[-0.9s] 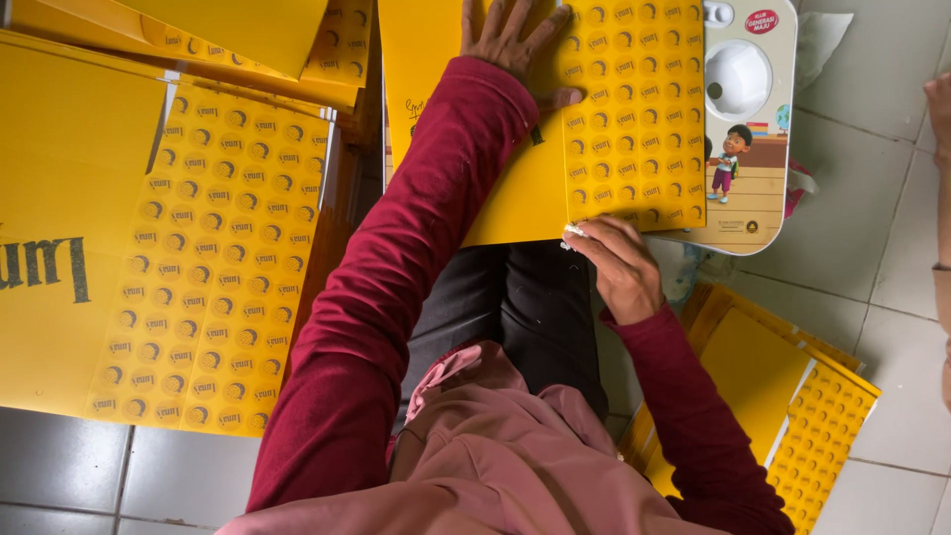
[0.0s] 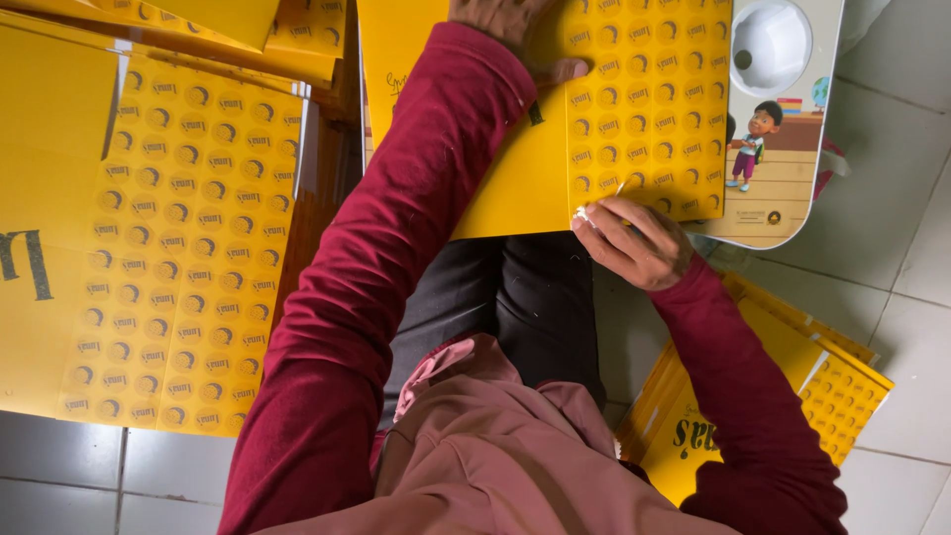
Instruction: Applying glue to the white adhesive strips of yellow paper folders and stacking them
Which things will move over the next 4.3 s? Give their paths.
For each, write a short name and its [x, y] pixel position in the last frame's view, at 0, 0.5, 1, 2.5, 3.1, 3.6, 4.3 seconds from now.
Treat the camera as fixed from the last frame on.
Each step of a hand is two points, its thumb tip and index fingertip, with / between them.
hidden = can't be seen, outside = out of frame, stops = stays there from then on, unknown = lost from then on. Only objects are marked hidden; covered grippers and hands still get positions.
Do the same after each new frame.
small white glue applicator wad: [582, 217] [586, 217] [588, 215] [572, 221] [570, 192] [564, 37] [570, 170]
right hand: [589, 220]/[577, 226] [592, 224]/[575, 224] [585, 213]/[582, 221] [581, 229]/[566, 229] [571, 214]/[564, 206] [587, 28]/[557, 33] [593, 184]/[565, 177]

